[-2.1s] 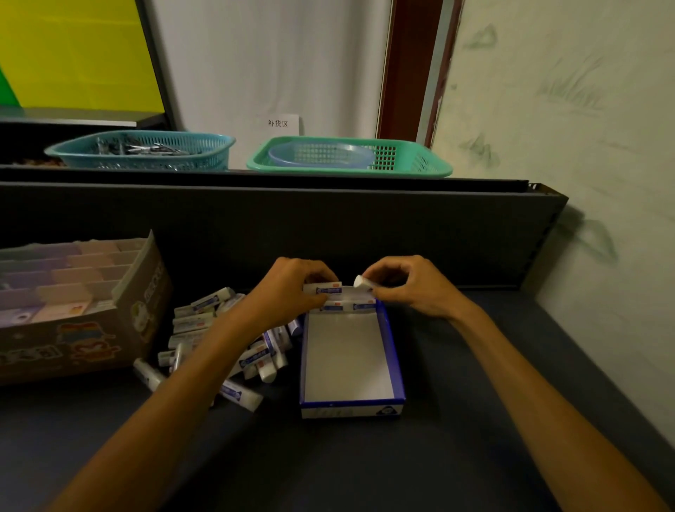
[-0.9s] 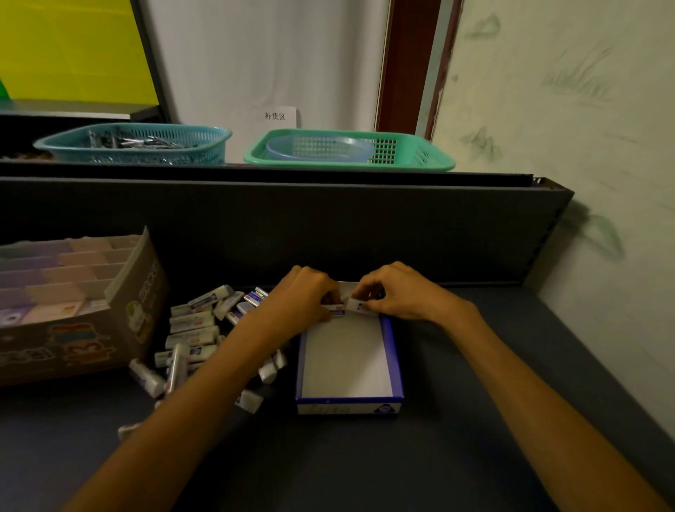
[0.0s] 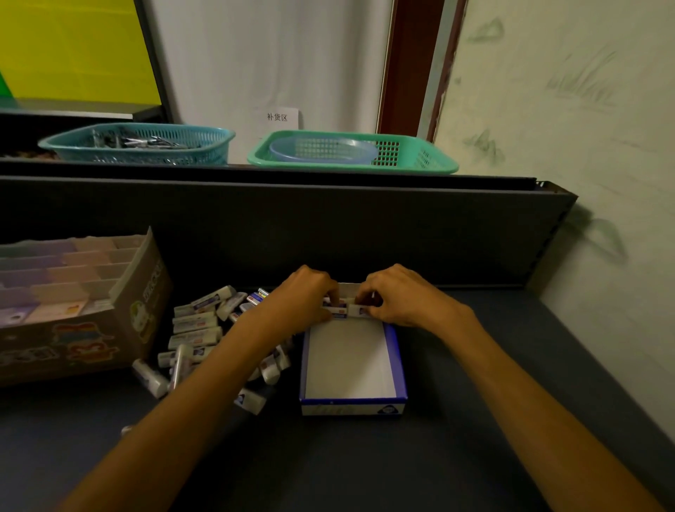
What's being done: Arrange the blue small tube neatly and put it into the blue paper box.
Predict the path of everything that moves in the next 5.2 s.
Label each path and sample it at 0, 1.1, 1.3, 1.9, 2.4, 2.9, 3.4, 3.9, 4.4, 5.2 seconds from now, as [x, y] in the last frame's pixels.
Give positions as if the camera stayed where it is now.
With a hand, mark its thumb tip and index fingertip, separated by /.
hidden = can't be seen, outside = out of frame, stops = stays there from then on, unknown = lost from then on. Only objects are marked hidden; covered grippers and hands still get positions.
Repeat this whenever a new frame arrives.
small white tube with blue label: hidden hidden hidden hidden hidden hidden hidden hidden [247, 333] [263, 292]
small white tube with blue label: hidden hidden hidden hidden hidden hidden hidden hidden [278, 336] [301, 311]
left hand: [334, 311]/[338, 299] [335, 309]/[338, 298] [336, 308]/[338, 297] [335, 311]/[338, 295] [334, 312]/[338, 293] [335, 313]/[340, 291] [285, 302]/[274, 264] [218, 341]/[216, 294] [255, 338]/[250, 332] [261, 307]/[267, 282]
right hand: [363, 309]/[352, 299] [356, 304]/[352, 303] [358, 305]/[353, 304] [366, 309]/[358, 284] [367, 312]/[355, 289] [365, 314]/[355, 289] [336, 299]/[330, 265] [271, 325]/[267, 293] [274, 352]/[266, 324] [300, 315]/[296, 295]

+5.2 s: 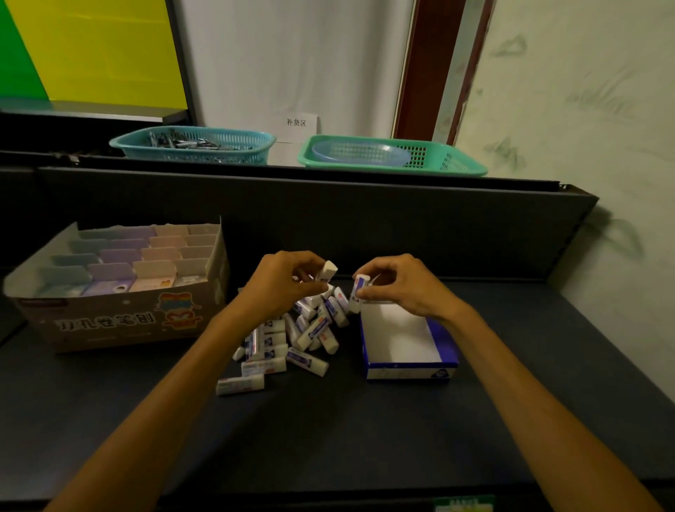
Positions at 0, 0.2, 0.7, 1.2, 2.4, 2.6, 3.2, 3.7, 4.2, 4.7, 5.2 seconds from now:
small white tube with blue label: [326, 272] [345, 269] [382, 269] [383, 275] [381, 303] stops
small white tube with blue label: [359, 290] [385, 276] [417, 276] [426, 270] [412, 287] [413, 292] [408, 295] [407, 295] [405, 301] stops
left hand: [325, 285]/[328, 265] [343, 281]/[348, 260] [379, 274]/[387, 258] [387, 280]/[395, 266] [385, 299]/[383, 288] [384, 301]/[383, 288] [383, 299]/[381, 287] [380, 301]/[381, 289] stops
right hand: [358, 293]/[353, 276] [385, 284]/[382, 267] [421, 284]/[420, 265] [430, 277]/[424, 265] [412, 290]/[407, 278] [412, 297]/[407, 284] [406, 298]/[400, 286] [405, 298]/[399, 287] [407, 298]/[401, 288] [404, 301]/[397, 289] [396, 299]/[392, 293]

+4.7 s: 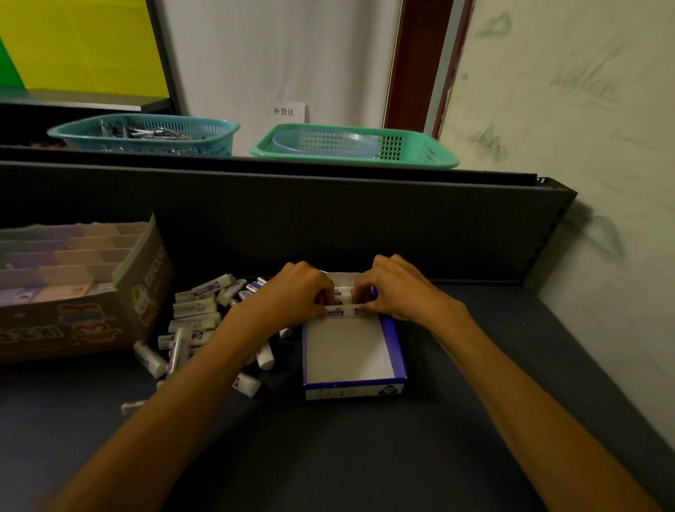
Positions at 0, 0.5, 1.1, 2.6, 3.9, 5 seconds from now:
small white tube with blue label: hidden hidden hidden hidden [206, 320] [326, 283]
small white tube with blue label: hidden hidden hidden hidden [280, 313] [376, 285]
left hand: [330, 308]/[333, 297] [330, 307]/[333, 295] [340, 306]/[340, 294] [252, 308]/[245, 261] [217, 330]/[234, 289] [335, 290]/[340, 272]
right hand: [357, 308]/[352, 294] [349, 305]/[346, 298] [357, 303]/[352, 296] [299, 302]/[294, 262] [276, 327]/[270, 308] [372, 295]/[369, 276]

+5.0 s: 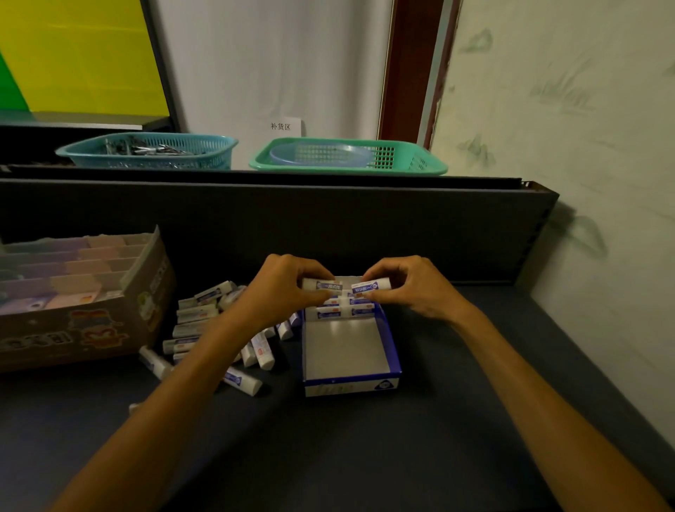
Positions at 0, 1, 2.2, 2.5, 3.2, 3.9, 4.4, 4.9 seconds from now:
small white tube with blue label: [323, 285] [322, 296] [332, 321] [332, 320] [331, 321] hidden hidden [326, 324]
small white tube with blue label: [370, 286] [366, 281] [356, 319] stops
left hand: [331, 292]/[336, 275] [327, 305]/[332, 284] [331, 318]/[334, 303] [332, 318]/[334, 303] [334, 319]/[332, 303] [223, 324]/[222, 281] [186, 368]/[195, 327] [198, 384]/[208, 350]
right hand: [367, 296]/[363, 278] [369, 287]/[371, 267] [360, 320]/[356, 305] [358, 314]/[355, 304] [358, 318]/[359, 309] [271, 310]/[268, 277] [236, 347]/[237, 317] [226, 384]/[224, 361]

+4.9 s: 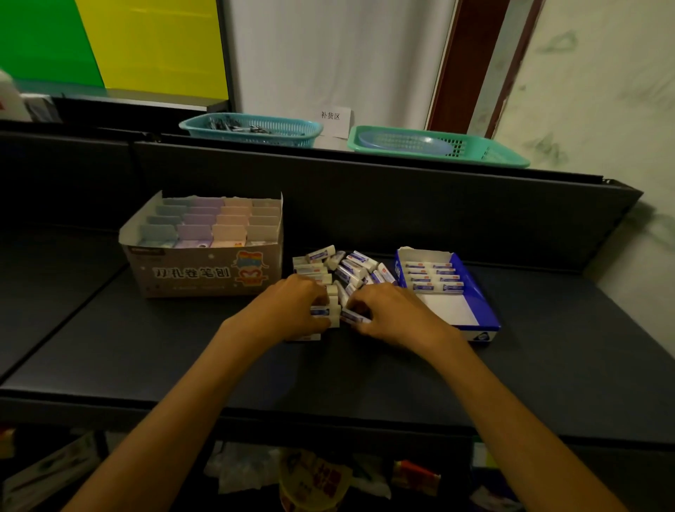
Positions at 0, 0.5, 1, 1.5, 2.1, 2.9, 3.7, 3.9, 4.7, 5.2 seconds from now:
small white tube with blue label: [324, 310] [327, 309] [337, 277] [388, 271] [430, 268] [426, 290] stops
small white tube with blue label: [354, 318] [364, 315] [383, 291] [432, 270] [463, 270] [449, 286] [450, 294] stops
left hand: [329, 319]/[330, 296] [331, 319]/[335, 298] [345, 290]/[349, 269] [394, 279]/[401, 261] [435, 278]/[438, 259] [426, 296]/[427, 282] [427, 293]/[425, 281] [428, 293]/[426, 280] [337, 283]/[336, 253] [319, 302]/[326, 279]
right hand: [351, 322]/[345, 305] [361, 322]/[353, 302] [378, 298]/[369, 274] [430, 283]/[429, 263] [467, 278]/[460, 263] [452, 292]/[444, 278] [452, 291]/[443, 283] [450, 292]/[442, 284] [382, 273]/[373, 250] [352, 300]/[346, 280]

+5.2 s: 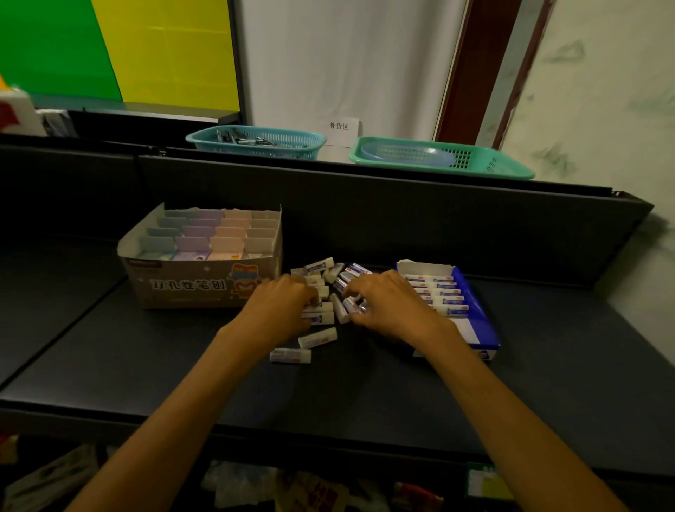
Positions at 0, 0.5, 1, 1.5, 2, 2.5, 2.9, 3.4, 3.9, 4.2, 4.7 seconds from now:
small white tube with blue label: [319, 318] [320, 319] [315, 298] [345, 284] [390, 282] [419, 282] [426, 284] [430, 292] [429, 313] stops
small white tube with blue label: [353, 307] [354, 308] [363, 296] [396, 286] [435, 277] [458, 287] [469, 288] [469, 281] [457, 306] [454, 315] [454, 318]
left hand: [314, 316]/[322, 292] [317, 322]/[328, 302] [316, 301]/[326, 282] [353, 296]/[360, 276] [397, 293]/[403, 273] [421, 293]/[427, 272] [430, 294]/[436, 273] [435, 298]/[437, 276] [431, 314]/[433, 298] stops
right hand: [347, 314]/[342, 294] [348, 312]/[351, 289] [360, 306]/[352, 279] [391, 297]/[385, 276] [425, 294]/[429, 274] [453, 294]/[453, 279] [467, 281]/[455, 279] [465, 290]/[459, 264] [459, 311]/[448, 291] [454, 317]/[444, 302] [454, 317]/[444, 307]

